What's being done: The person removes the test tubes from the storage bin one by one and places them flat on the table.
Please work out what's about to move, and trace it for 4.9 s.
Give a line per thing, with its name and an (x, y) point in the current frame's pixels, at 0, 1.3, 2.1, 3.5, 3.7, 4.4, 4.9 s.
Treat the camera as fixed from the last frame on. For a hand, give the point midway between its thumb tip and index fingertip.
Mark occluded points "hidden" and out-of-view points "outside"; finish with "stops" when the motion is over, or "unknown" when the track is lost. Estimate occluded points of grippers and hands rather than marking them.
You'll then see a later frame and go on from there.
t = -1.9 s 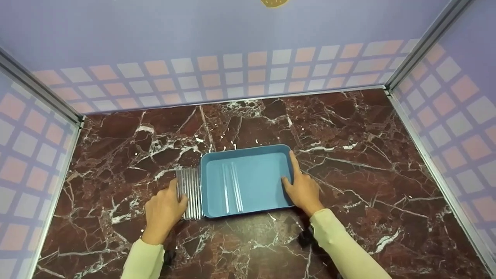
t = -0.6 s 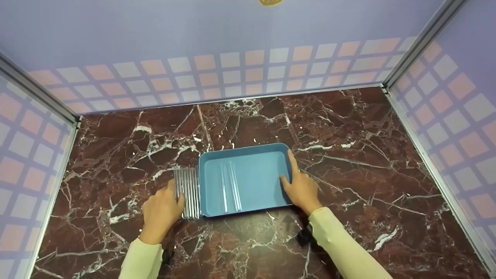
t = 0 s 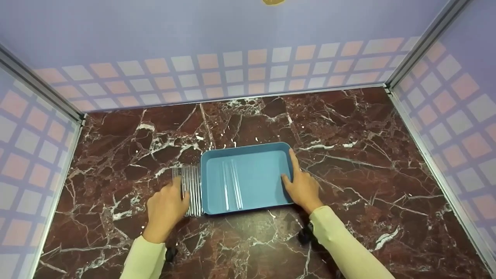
left hand: (181, 181) (202, 173) (207, 174) (215, 175) (217, 176) (220, 177) (223, 179)

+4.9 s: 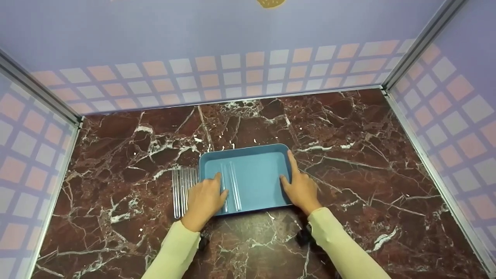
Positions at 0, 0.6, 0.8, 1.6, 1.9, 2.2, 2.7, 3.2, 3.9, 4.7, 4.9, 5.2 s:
left hand: (221, 181) (222, 183) (222, 183) (223, 179) (224, 178) (223, 177) (223, 176) (221, 175) (218, 175) (215, 179) stops

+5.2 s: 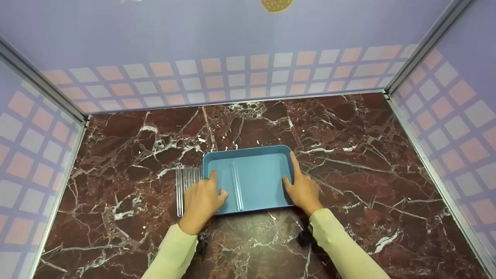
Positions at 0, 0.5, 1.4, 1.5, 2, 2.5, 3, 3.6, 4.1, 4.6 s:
clear test tube: (219, 184) (217, 183) (210, 183) (209, 183) (203, 183) (197, 183) (192, 185) (186, 187) (182, 187) (180, 188)
left hand: (214, 178) (212, 178) (206, 177) (205, 177) (200, 178) (196, 178) (191, 182) (185, 183) (182, 181) (179, 181)

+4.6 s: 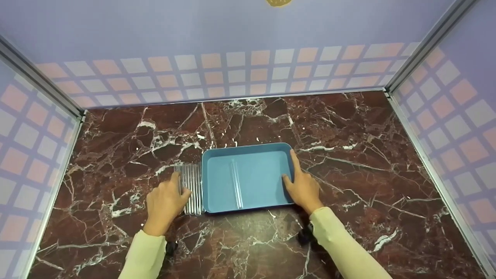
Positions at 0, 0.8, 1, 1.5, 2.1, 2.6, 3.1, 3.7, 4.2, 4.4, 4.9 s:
left hand: (178, 178) (178, 179) (178, 180) (178, 181) (178, 181) (181, 180) (188, 180) (204, 178) (216, 176) (220, 177) (230, 178)

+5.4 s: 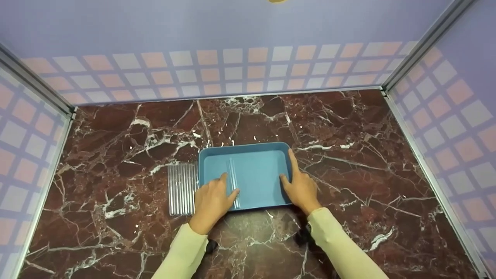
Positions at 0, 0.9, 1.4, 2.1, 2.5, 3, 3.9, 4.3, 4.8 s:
clear test tube: (233, 183) (233, 183) (235, 181) (234, 181) (234, 181) (230, 180) (223, 178) (219, 178) (210, 176)
left hand: (230, 182) (232, 178) (232, 178) (229, 178) (229, 178) (226, 178) (219, 177) (216, 176) (208, 175)

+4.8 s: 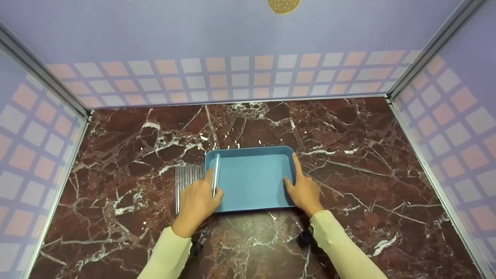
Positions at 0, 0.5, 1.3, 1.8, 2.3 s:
clear test tube: (215, 177) (202, 178) (179, 180) (172, 185) (172, 188)
left hand: (214, 176) (200, 177) (176, 178) (170, 179) (170, 181)

